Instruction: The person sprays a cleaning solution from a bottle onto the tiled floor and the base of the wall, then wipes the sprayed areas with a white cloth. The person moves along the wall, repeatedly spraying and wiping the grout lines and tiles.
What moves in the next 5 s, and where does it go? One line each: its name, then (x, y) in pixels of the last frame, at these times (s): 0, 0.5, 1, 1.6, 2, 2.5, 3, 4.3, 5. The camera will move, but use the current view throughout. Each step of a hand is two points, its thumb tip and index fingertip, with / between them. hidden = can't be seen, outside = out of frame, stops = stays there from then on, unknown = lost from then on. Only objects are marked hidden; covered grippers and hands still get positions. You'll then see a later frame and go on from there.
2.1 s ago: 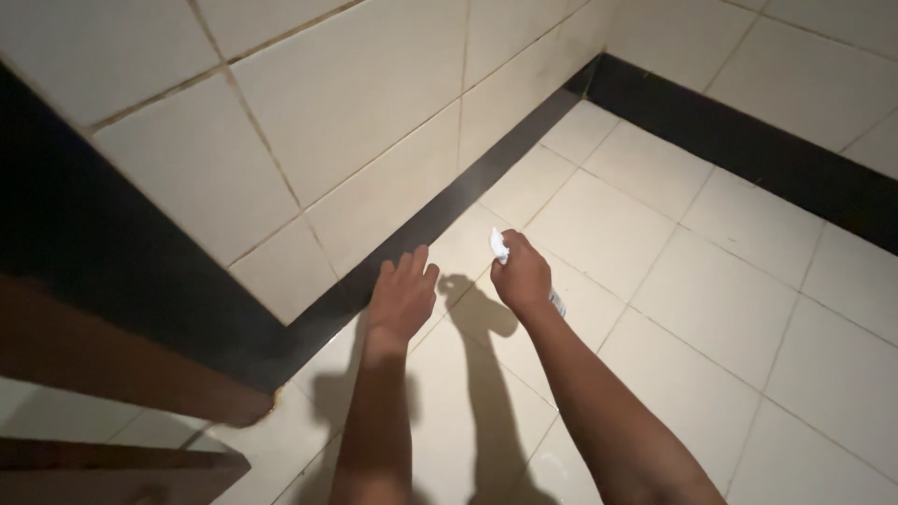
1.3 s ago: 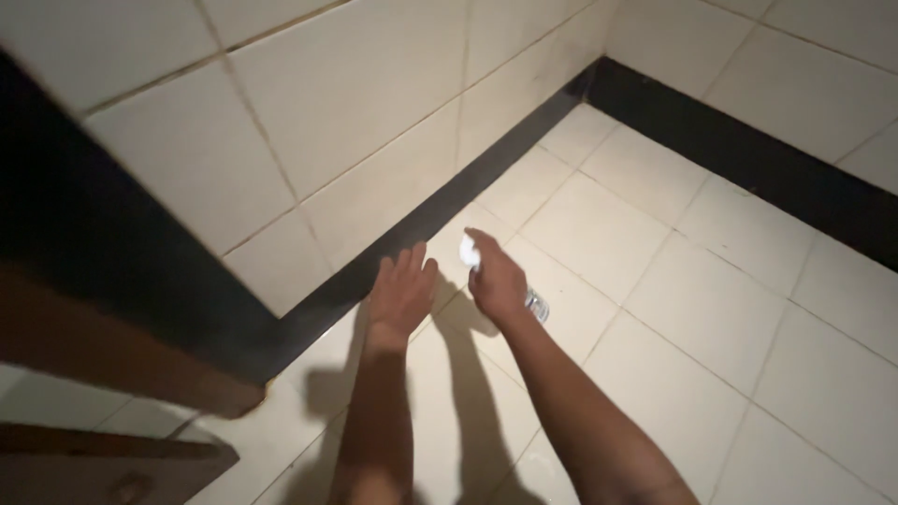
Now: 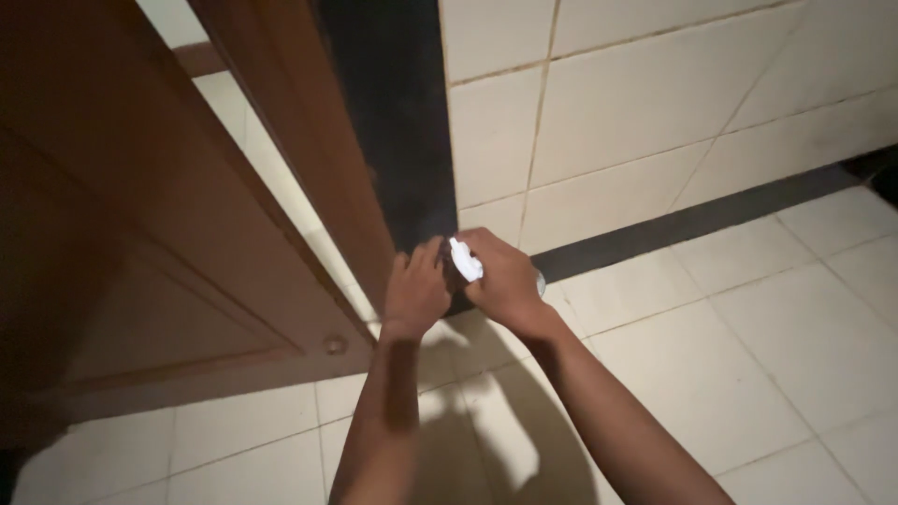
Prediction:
clear spray bottle with white trigger head: (481, 267) (504, 262) (628, 288) (705, 391) (721, 413) (773, 381) (816, 363) outside outside
left hand: (441, 282)/(444, 252) (444, 278)/(448, 240) (560, 301)/(572, 272) (626, 339)/(639, 321) (640, 356)/(656, 330) (689, 344)/(702, 319) (711, 310)/(721, 301) (808, 143)/outside (847, 27)/outside
right hand: (465, 265)/(455, 243) (490, 262)/(482, 236) (612, 282)/(618, 245) (693, 364)/(699, 346) (704, 395)/(716, 365) (760, 361)/(767, 343) (803, 352)/(805, 344) outside outside

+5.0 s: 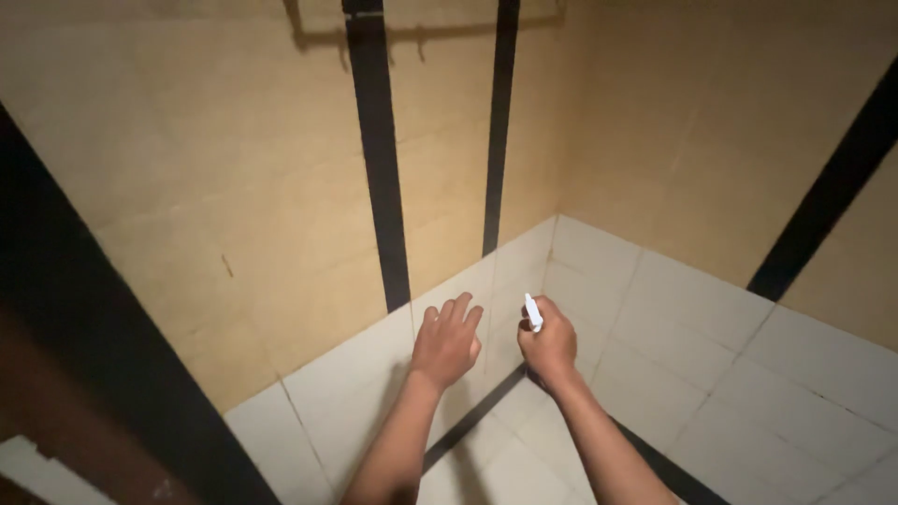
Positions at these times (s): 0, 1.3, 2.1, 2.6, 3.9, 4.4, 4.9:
clear spray bottle with white trigger head: (539, 323) (521, 210) (495, 278) (499, 237) (502, 249) (485, 288) (477, 273)
left hand: (471, 337)/(476, 309) (398, 200)/(397, 169) (435, 262)/(442, 231) (450, 234)/(457, 204) (450, 233)/(456, 212) (435, 270)/(442, 248) (432, 262)/(441, 241)
right hand: (526, 318)/(526, 301) (514, 215)/(512, 189) (486, 276)/(484, 249) (491, 237)/(486, 204) (494, 241)/(493, 236) (479, 282)/(477, 274) (471, 275)/(469, 248)

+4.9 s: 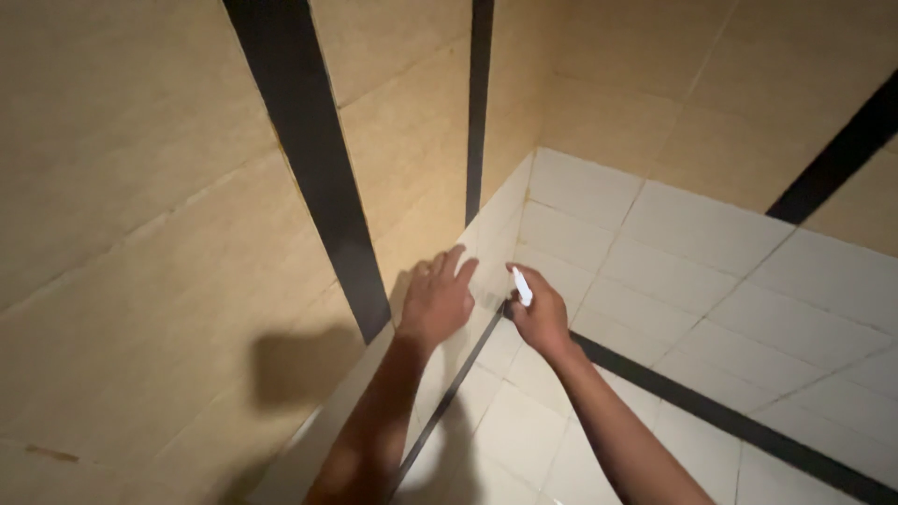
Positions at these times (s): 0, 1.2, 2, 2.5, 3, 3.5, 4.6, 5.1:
clear spray bottle with white trigger head: (526, 299) (621, 214) (601, 233) (608, 239) (619, 208) (648, 174) (661, 158) (691, 152)
left hand: (464, 293)/(471, 260) (583, 200)/(593, 168) (595, 231)/(604, 212) (588, 239)/(592, 234) (586, 222)/(595, 191) (591, 194)/(599, 164) (627, 175)/(633, 141) (656, 159)/(667, 127)
right hand: (517, 301)/(510, 265) (614, 217)/(610, 182) (587, 232)/(573, 209) (606, 247)/(588, 220) (611, 222)/(601, 190) (640, 187)/(632, 147) (650, 164)/(641, 140) (681, 156)/(671, 135)

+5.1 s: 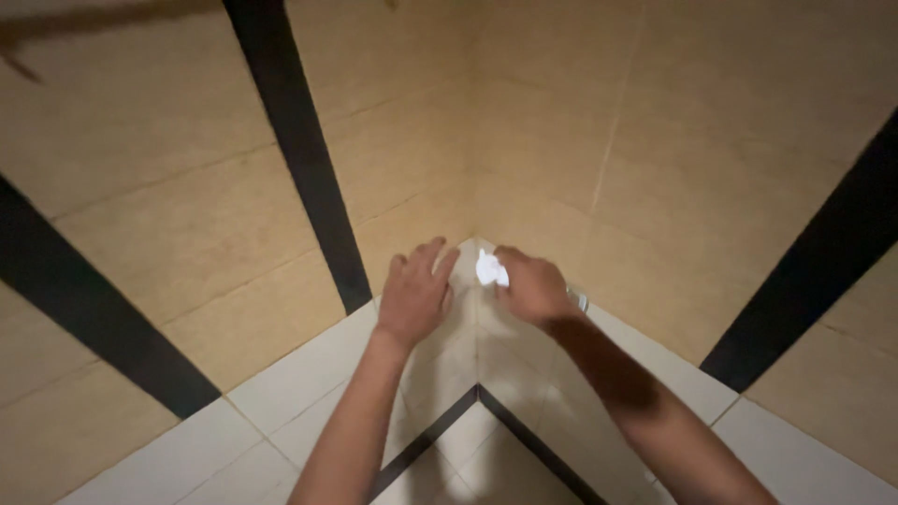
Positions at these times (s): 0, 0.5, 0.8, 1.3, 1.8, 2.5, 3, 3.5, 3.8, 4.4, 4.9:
clear spray bottle with white trigger head: (516, 279) (517, 325) (502, 337) (468, 363) (469, 369) (497, 354) (512, 354) (492, 402) (476, 418) (479, 423) (533, 408)
left hand: (448, 288)/(455, 251) (458, 327)/(464, 294) (438, 338)/(441, 307) (414, 387)/(410, 352) (420, 398)/(415, 364) (461, 368)/(461, 336) (481, 374)/(480, 340) (442, 416)/(449, 384) (434, 445)/(435, 409) (422, 445)/(423, 411) (485, 421)/(487, 389)
right hand: (501, 284)/(494, 255) (503, 335)/(492, 312) (479, 351)/(464, 321) (457, 372)/(436, 339) (464, 378)/(451, 348) (491, 359)/(478, 336) (504, 358)/(497, 340) (479, 404)/(470, 387) (465, 427)/(454, 397) (467, 432)/(457, 401) (514, 417)/(513, 387)

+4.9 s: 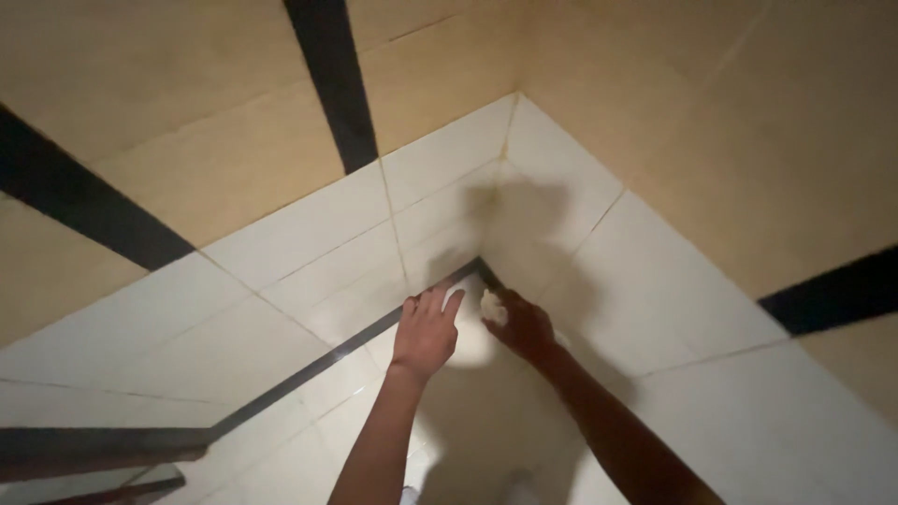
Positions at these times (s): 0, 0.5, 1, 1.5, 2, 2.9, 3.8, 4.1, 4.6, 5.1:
clear spray bottle with white trigger head: (509, 317) (524, 307) (497, 314) (459, 320) (468, 353) (482, 343) (446, 373) (443, 370) (473, 362) (493, 364)
left hand: (446, 325)/(457, 291) (490, 321)/(493, 283) (464, 333)/(461, 301) (413, 326)/(404, 300) (432, 355)/(426, 332) (440, 374)/(443, 347) (411, 390)/(411, 361) (413, 392)/(411, 362) (432, 385)/(432, 356) (456, 379)/(464, 352)
right hand: (485, 322)/(493, 290) (511, 309)/(514, 289) (476, 320)/(483, 301) (439, 322)/(449, 300) (446, 346)/(455, 324) (466, 349)/(477, 328) (430, 372)/(430, 359) (426, 373)/(429, 357) (458, 365)/(461, 358) (479, 367)/(487, 353)

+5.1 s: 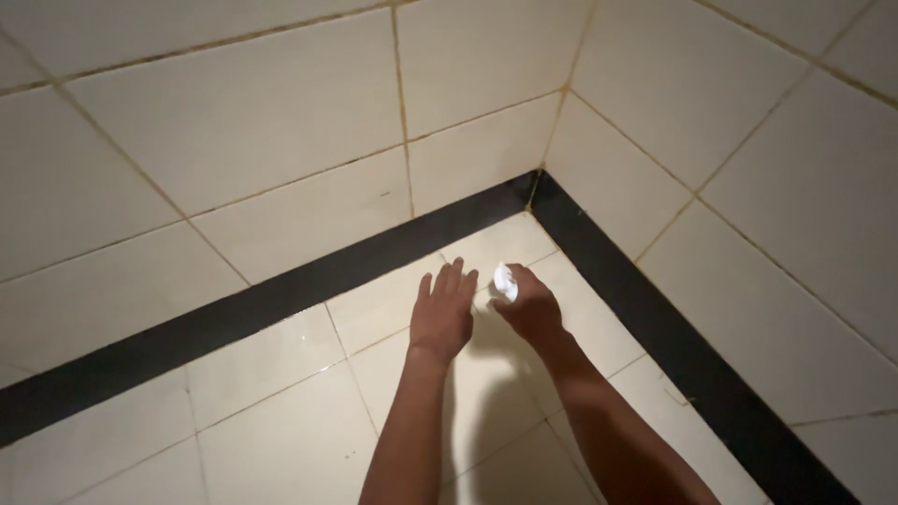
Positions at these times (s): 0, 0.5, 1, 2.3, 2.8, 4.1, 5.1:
clear spray bottle with white trigger head: (514, 292) (504, 287) (445, 293) (392, 333) (398, 324) (482, 314) (421, 287)
left hand: (460, 309)/(470, 272) (443, 307)/(456, 276) (339, 340)/(354, 304) (311, 366)/(303, 321) (299, 373)/(289, 331) (393, 318)/(400, 279) (439, 316)/(395, 253)
right hand: (493, 297)/(504, 275) (481, 296)/(492, 265) (419, 311)/(429, 284) (360, 352)/(360, 326) (374, 336)/(374, 318) (448, 302)/(460, 298) (405, 260)/(410, 248)

